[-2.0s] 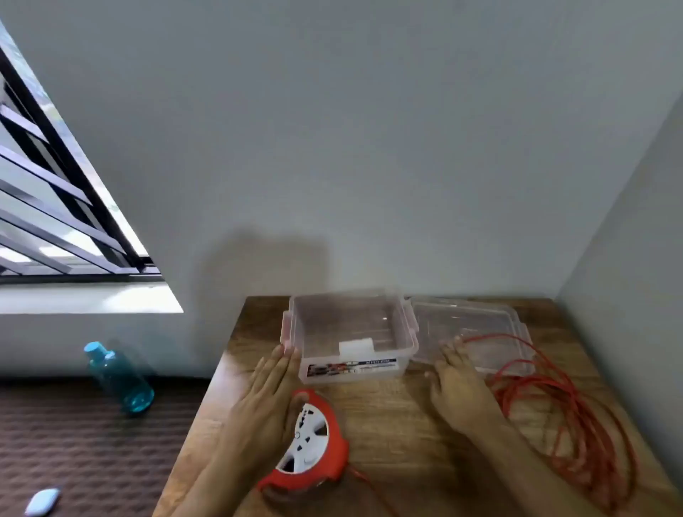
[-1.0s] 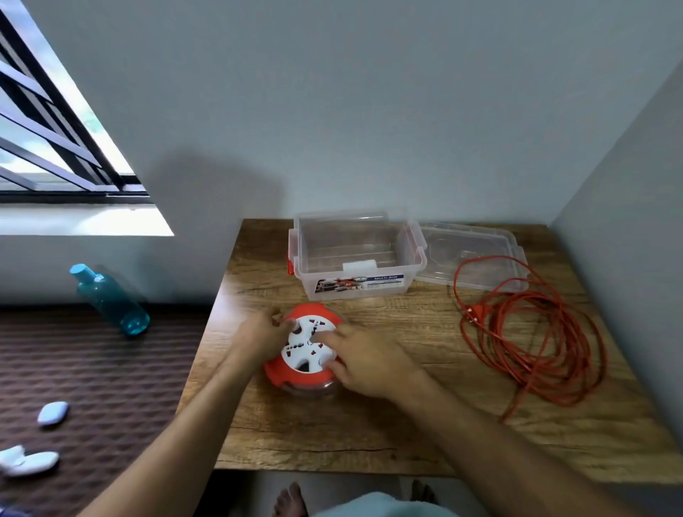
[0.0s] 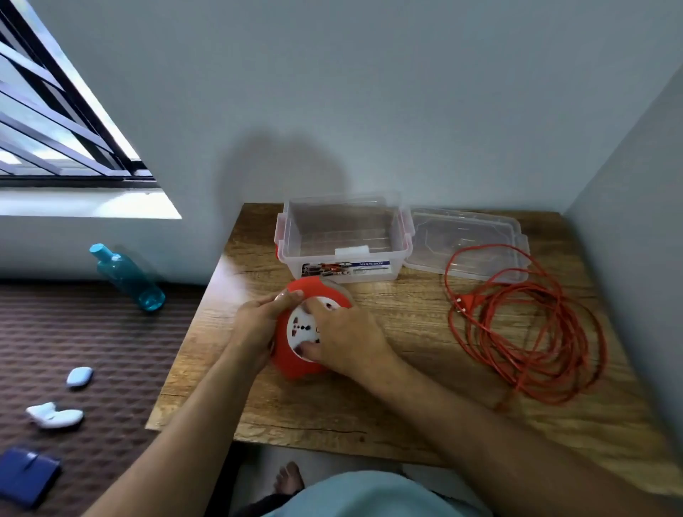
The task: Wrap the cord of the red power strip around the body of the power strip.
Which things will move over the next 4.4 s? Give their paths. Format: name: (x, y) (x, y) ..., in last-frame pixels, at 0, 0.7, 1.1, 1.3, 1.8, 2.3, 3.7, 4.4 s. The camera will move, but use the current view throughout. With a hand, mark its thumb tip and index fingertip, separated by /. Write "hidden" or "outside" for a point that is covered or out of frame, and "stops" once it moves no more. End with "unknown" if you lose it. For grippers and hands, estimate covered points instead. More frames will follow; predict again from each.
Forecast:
red and white round power strip reel: (309, 328) (301, 325) (297, 324) (297, 320) (302, 313) (316, 311) (326, 321) (344, 313)
left hand: (303, 297)/(302, 298) (306, 285)/(300, 292) (313, 278)/(301, 281) (309, 276)/(298, 279) (314, 270)/(305, 273) (321, 271)/(314, 273) (339, 280)/(330, 284) (356, 277)/(347, 277)
right hand: (298, 340)/(303, 296) (332, 353)/(304, 326) (340, 352)/(298, 332) (337, 349)/(296, 327) (317, 342)/(296, 302) (337, 323)/(335, 291) (360, 341)/(328, 310) (345, 296)/(356, 310)

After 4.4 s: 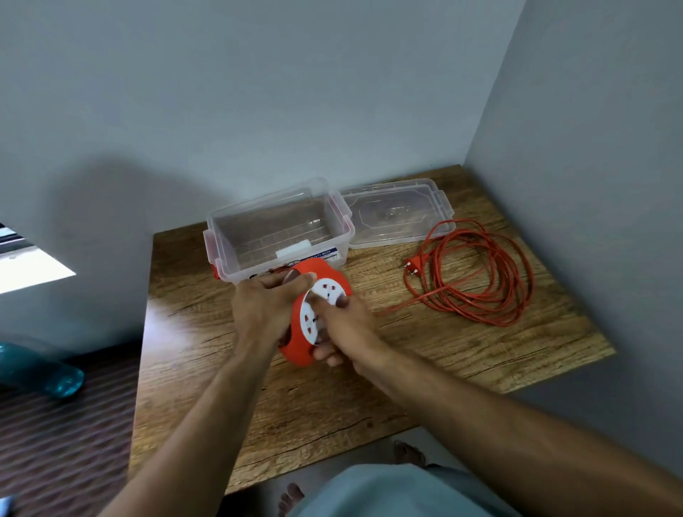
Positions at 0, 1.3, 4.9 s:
left hand: (315, 271)/(306, 275) (316, 265)/(310, 272) (301, 257)/(298, 262)
right hand: (309, 294)/(322, 305) (321, 332)/(310, 288) (334, 299)/(343, 273)

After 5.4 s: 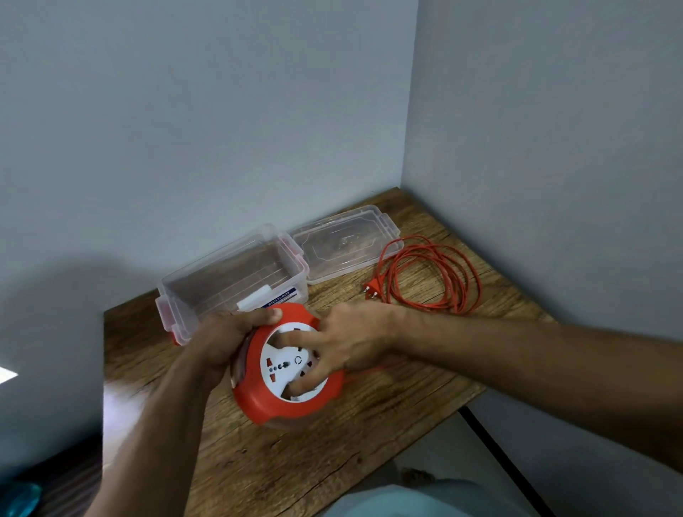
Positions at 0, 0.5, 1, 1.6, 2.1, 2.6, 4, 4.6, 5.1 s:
red and white round power strip reel: (288, 364) (290, 343) (284, 342) (280, 339) (289, 335) (298, 362) (299, 338) (299, 320) (290, 307)
red power cord with plug: (427, 277) (427, 277) (427, 277) (427, 277) (427, 277) (427, 277) (427, 277) (360, 306) (361, 303)
left hand: (282, 315)/(279, 322) (278, 301)/(274, 301) (267, 299)/(267, 310) (267, 296)/(266, 306) (267, 296)/(265, 300) (297, 312)/(289, 318) (288, 296)/(285, 302) (272, 285)/(272, 288) (255, 275)/(262, 282)

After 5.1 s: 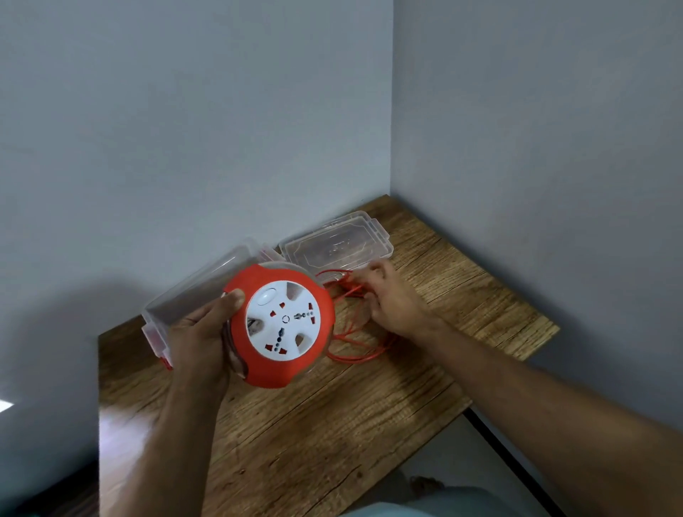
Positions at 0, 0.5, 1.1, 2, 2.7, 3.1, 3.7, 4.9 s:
red and white round power strip reel: (280, 323) (267, 318) (281, 330) (285, 325) (297, 329) (297, 348) (295, 352) (296, 320)
red power cord with plug: (352, 314) (353, 308) (363, 289) (363, 289) (363, 289) (363, 289) (363, 289) (353, 295)
left hand: (243, 293)/(250, 300) (222, 292)/(232, 291) (260, 291)/(259, 296) (263, 287)/(256, 293) (289, 299)/(282, 300) (275, 311)/(271, 315) (278, 311)/(273, 314) (263, 291)/(274, 297)
right hand: (370, 297)/(352, 276) (359, 336)/(357, 316) (301, 341)/(271, 316) (310, 343)/(278, 333) (288, 312)/(311, 316) (321, 351)/(296, 345) (310, 362)/(280, 340) (331, 308)/(338, 271)

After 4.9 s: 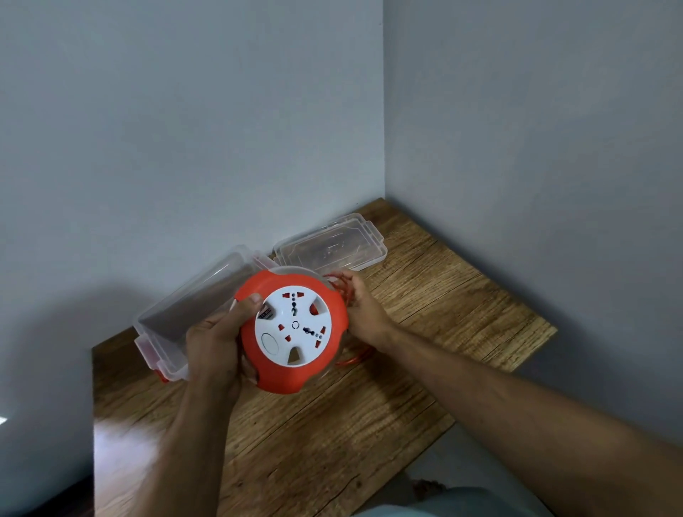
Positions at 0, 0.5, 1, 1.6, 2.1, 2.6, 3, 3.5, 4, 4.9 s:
red and white round power strip reel: (291, 329) (246, 306) (269, 323) (291, 321) (283, 337) (283, 316) (273, 326) (280, 334) (276, 318) (268, 331)
left hand: (257, 300)/(268, 306) (198, 283)/(212, 276) (246, 281)/(239, 299) (275, 288)/(274, 315) (268, 294)/(266, 308) (273, 287)/(266, 307) (252, 288)/(257, 297) (267, 289)/(269, 305) (256, 286)/(255, 293) (232, 299)/(236, 292)
right hand: (327, 315)/(333, 277) (357, 272)/(360, 278) (284, 335)/(258, 308) (283, 296)/(296, 312) (317, 349)/(275, 346) (271, 299)/(294, 305) (303, 342)/(270, 328) (300, 349)/(258, 324) (284, 325)/(297, 290) (344, 278)/(339, 274)

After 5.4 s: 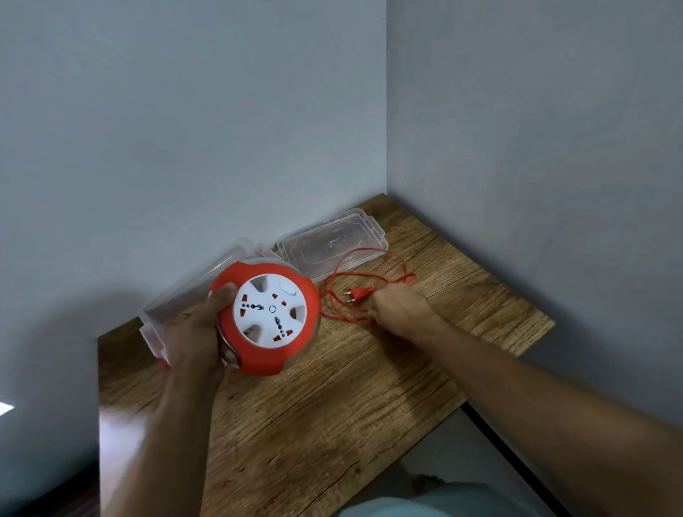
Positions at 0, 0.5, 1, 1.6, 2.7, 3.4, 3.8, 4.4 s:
red and white round power strip reel: (267, 316) (263, 319) (272, 331) (290, 319) (281, 320) (275, 307) (279, 319) (278, 306)
red power cord with plug: (363, 286) (333, 280) stops
left hand: (237, 289)/(235, 291) (242, 285)/(238, 286) (257, 293)/(259, 300) (273, 293)/(272, 315) (269, 278)/(265, 285) (253, 270)/(251, 276) (271, 273)/(268, 279) (258, 273)/(259, 278)
right hand: (366, 309)/(376, 305) (282, 340)/(257, 302) (302, 351)/(258, 330) (282, 299)/(295, 317) (293, 342)/(265, 310) (304, 324)/(272, 308) (309, 333)/(262, 325) (298, 285)/(301, 267)

